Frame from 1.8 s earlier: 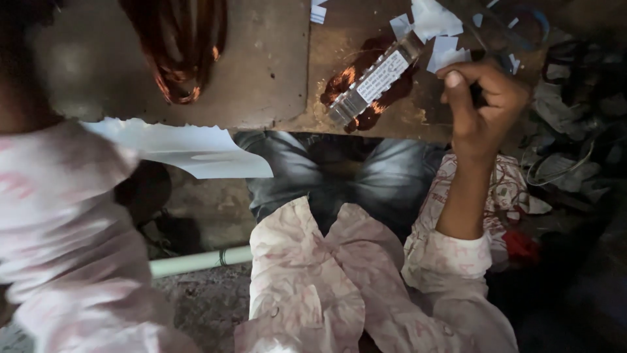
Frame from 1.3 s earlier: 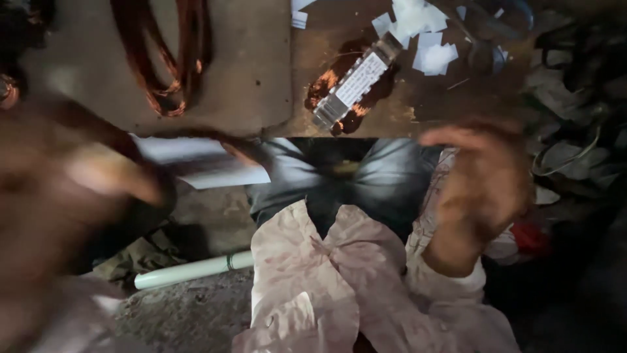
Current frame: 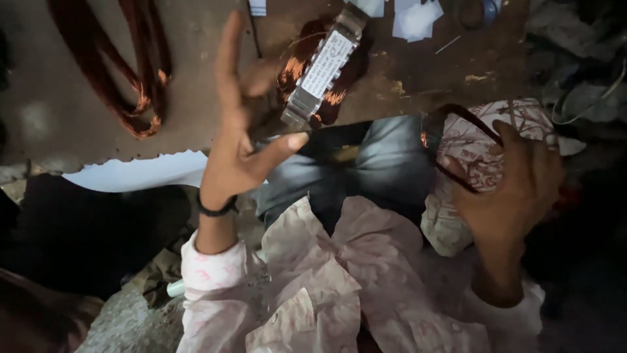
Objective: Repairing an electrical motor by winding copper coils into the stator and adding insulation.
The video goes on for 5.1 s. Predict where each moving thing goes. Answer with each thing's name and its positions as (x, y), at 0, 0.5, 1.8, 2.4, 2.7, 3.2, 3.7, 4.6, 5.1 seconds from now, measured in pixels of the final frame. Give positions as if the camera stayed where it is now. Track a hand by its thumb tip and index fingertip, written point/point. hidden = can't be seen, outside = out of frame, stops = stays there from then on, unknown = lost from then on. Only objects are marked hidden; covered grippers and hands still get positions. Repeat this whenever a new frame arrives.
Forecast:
metal stator with copper windings and white label: (324, 69) (327, 83) (329, 89) (328, 94) (329, 95) (326, 93) (326, 90) (324, 89) (322, 86)
small copper wire coil loop: (465, 147) (425, 107) (400, 84) (399, 88) (399, 92) (400, 80) (402, 98) (400, 104) (400, 104)
small white insulation paper piece: hidden hidden hidden hidden hidden hidden hidden (444, 92) (448, 105)
left hand: (304, 129)/(230, 14) (301, 146)/(238, 80) (267, 97)/(282, 60) (282, 90)/(281, 84) (295, 86)/(285, 85) (280, 88)/(272, 92) (292, 151)/(283, 108) (329, 145)/(300, 79) (326, 147)/(300, 77)
right hand: (449, 158)/(500, 133) (395, 132)/(461, 86) (377, 97)/(378, 89) (369, 97)/(377, 83) (376, 102)/(379, 94) (372, 91)/(375, 79) (449, 160)/(468, 138) (449, 106)/(446, 95) (454, 104)/(458, 96)

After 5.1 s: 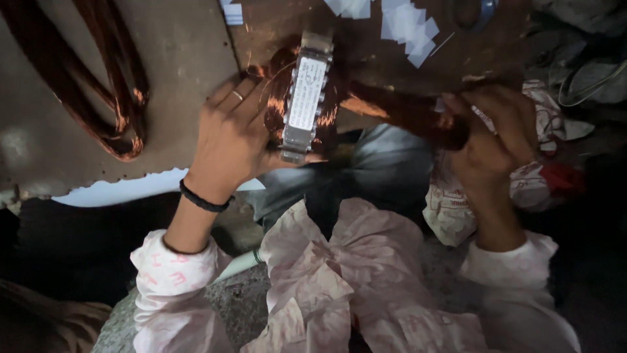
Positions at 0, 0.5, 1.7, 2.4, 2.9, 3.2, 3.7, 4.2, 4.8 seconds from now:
metal stator with copper windings and white label: (305, 96) (305, 93) (312, 70) (295, 94) (296, 91) (298, 93) (298, 92) (298, 94) (294, 101)
small copper wire coil loop: (387, 108) (390, 106) (392, 101) (387, 84) (387, 83) (388, 84) (389, 86) (389, 89) (389, 81)
small white insulation paper piece: (440, 104) (446, 87) (366, 194) hidden hidden hidden hidden hidden hidden
left hand: (315, 157)/(282, 88) (312, 161)/(277, 85) (316, 150)/(259, 105) (284, 131)/(264, 97) (270, 125)/(266, 99) (261, 121)/(264, 95) (262, 124)/(265, 100) (279, 132)/(267, 96) (304, 161)/(274, 88)
right hand: (447, 102)/(449, 94) (459, 99)/(457, 88) (386, 166)/(385, 157) (352, 98)/(339, 82) (343, 102)/(336, 88) (345, 100)/(341, 91) (345, 104)/(345, 103) (343, 111)/(341, 97) (351, 92)/(341, 87)

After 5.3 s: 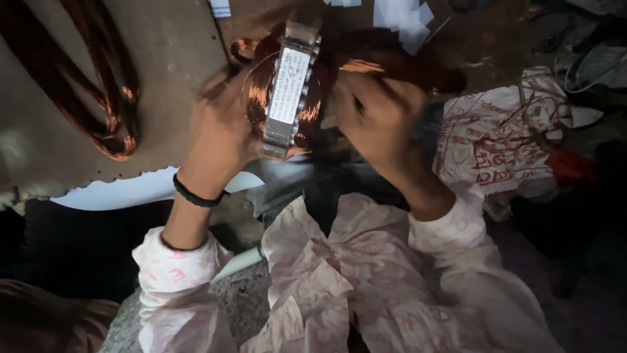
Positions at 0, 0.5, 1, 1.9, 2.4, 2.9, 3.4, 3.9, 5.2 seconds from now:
metal stator with copper windings and white label: (289, 88) (287, 96) (293, 70) (282, 75) (286, 80) (291, 80) (289, 78) (289, 62) (272, 90)
small copper wire coil loop: (380, 67) (375, 76) (350, 85) (326, 127) (326, 125) (350, 128) (374, 130) (354, 138) (322, 73)
small white insulation paper piece: hidden hidden hidden hidden hidden hidden hidden (438, 102) (344, 132)
left hand: (291, 136)/(271, 81) (278, 132)/(254, 72) (302, 141)/(208, 45) (232, 103)/(247, 82) (237, 117)/(237, 106) (239, 119)/(250, 100) (274, 146)/(267, 99) (287, 139)/(273, 66) (284, 148)/(261, 83)
right hand: (346, 83)/(343, 86) (350, 115)/(325, 102) (369, 69)/(370, 31) (330, 99)/(326, 100) (330, 106)/(332, 101) (335, 98)/(338, 102) (423, 60)/(406, 61) (443, 107)/(438, 106) (317, 103)/(312, 90)

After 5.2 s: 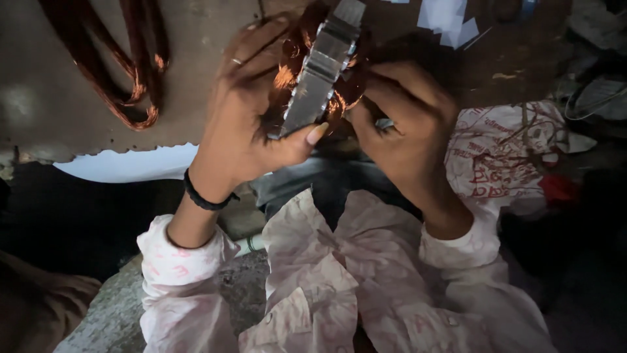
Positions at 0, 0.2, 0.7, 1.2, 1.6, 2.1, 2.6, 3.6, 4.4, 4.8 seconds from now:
metal stator with copper windings and white label: (321, 71) (321, 69) (322, 71) (326, 72) (319, 64) (333, 49) (284, 76) (246, 78) (323, 93) (337, 98)
small copper wire coil loop: (377, 59) hidden hidden hidden (348, 100) (354, 110) (351, 131) (337, 117) (424, 107) (438, 142)
left hand: (326, 133)/(308, 62) (324, 136)/(310, 64) (325, 136)/(306, 57) (326, 135)/(300, 55) (307, 121)/(274, 29) (339, 59)/(305, 5) (322, 52)/(292, 26) (259, 34)/(240, 47) (323, 107)/(249, 41) (383, 203)/(373, 208)
right hand: (359, 91)/(359, 77) (353, 93)/(356, 78) (363, 88)/(362, 77) (365, 64)/(387, 51) (360, 102)/(359, 82) (368, 100)/(350, 79) (380, 105)/(373, 69) (392, 125)/(371, 135) (493, 142)/(468, 154) (469, 186)/(461, 182)

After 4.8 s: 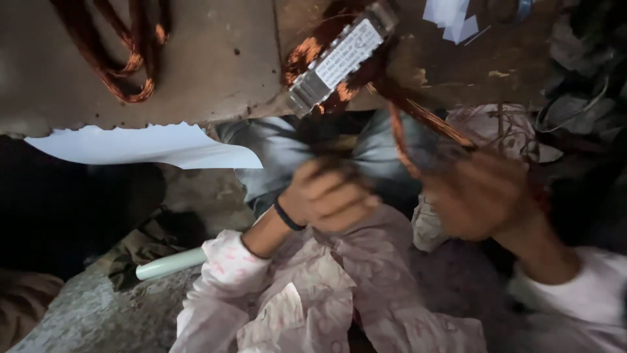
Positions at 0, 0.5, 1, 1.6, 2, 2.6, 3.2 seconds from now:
metal stator with copper windings and white label: (343, 59) (343, 59) (343, 59) (343, 59) (367, 65) (364, 63) (356, 62)
small copper wire coil loop: (426, 132) (398, 124) (396, 121) (412, 84) (414, 76) (413, 82) (412, 87)
left hand: (369, 192)/(360, 195) (398, 157)/(404, 138) (378, 118)/(401, 94) (330, 125)/(252, 11) (323, 133)/(279, 37) (318, 77)/(343, 73) (304, 77)/(335, 74)
right hand: (454, 174)/(445, 171) (424, 138)/(440, 151) (395, 120)/(407, 58) (419, 106)/(439, 28) (424, 88)/(434, 18) (433, 59)/(407, 21) (414, 141)/(407, 130)

